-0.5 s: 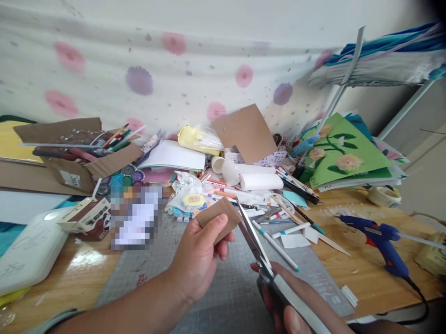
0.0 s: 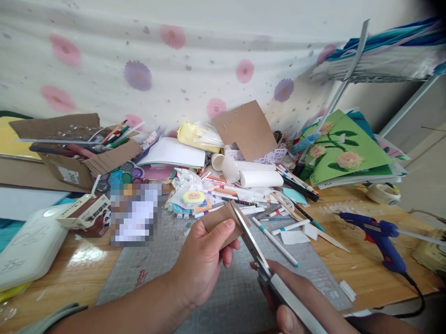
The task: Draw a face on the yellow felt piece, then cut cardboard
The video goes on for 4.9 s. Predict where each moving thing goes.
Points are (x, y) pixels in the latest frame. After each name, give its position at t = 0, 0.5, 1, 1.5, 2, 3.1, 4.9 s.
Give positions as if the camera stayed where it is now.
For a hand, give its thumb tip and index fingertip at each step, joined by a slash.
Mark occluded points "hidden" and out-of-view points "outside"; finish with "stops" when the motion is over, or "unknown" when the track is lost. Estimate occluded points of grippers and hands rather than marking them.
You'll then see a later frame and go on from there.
large silver scissors: hidden (268, 277) (294, 248) (301, 244) (296, 239) (301, 233) hidden
small brown cardboard piece: (223, 223) (226, 224) (249, 255) (259, 268) (264, 269) (274, 272) (219, 219)
left hand: (239, 220)/(239, 232) (240, 222)/(236, 235) (264, 261)/(255, 277) (260, 272)/(258, 278) (255, 259)/(257, 252) (268, 267)/(255, 269) (231, 215)/(225, 242)

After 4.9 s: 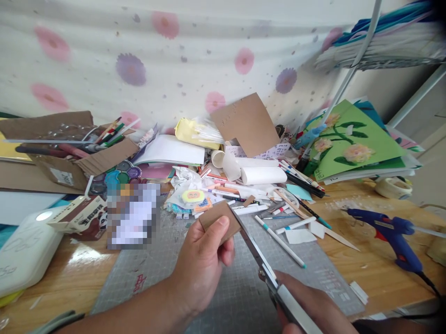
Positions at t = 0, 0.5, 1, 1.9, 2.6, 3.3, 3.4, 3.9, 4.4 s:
large silver scissors: hidden hidden hidden (286, 232) (301, 235) (307, 230) (308, 229) (305, 230) (303, 270)
small brown cardboard piece: (220, 221) (226, 230) (226, 229) (264, 279) (275, 281) (277, 272) (276, 270) (273, 270) (249, 227)
left hand: (232, 217)/(226, 246) (239, 226)/(233, 256) (240, 225)/(234, 246) (265, 256)/(250, 259) (268, 256)/(267, 262) (267, 254)/(267, 250) (267, 252)/(266, 248) (279, 275)/(269, 276) (254, 234)/(251, 232)

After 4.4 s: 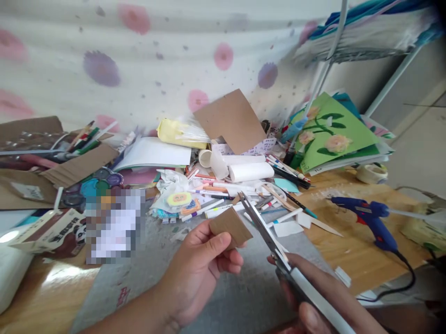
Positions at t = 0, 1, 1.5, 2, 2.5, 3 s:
large silver scissors: (284, 264) (288, 245) (285, 259) (282, 270) stops
small brown cardboard piece: (231, 227) (247, 250) (221, 223) stops
left hand: (234, 234)/(233, 231) (249, 253)/(246, 254) (225, 223)/(222, 209) (228, 228)/(223, 210) (229, 230)/(223, 215) (228, 228)/(223, 216)
right hand: (299, 301)/(273, 260) (273, 268)/(264, 236) unknown

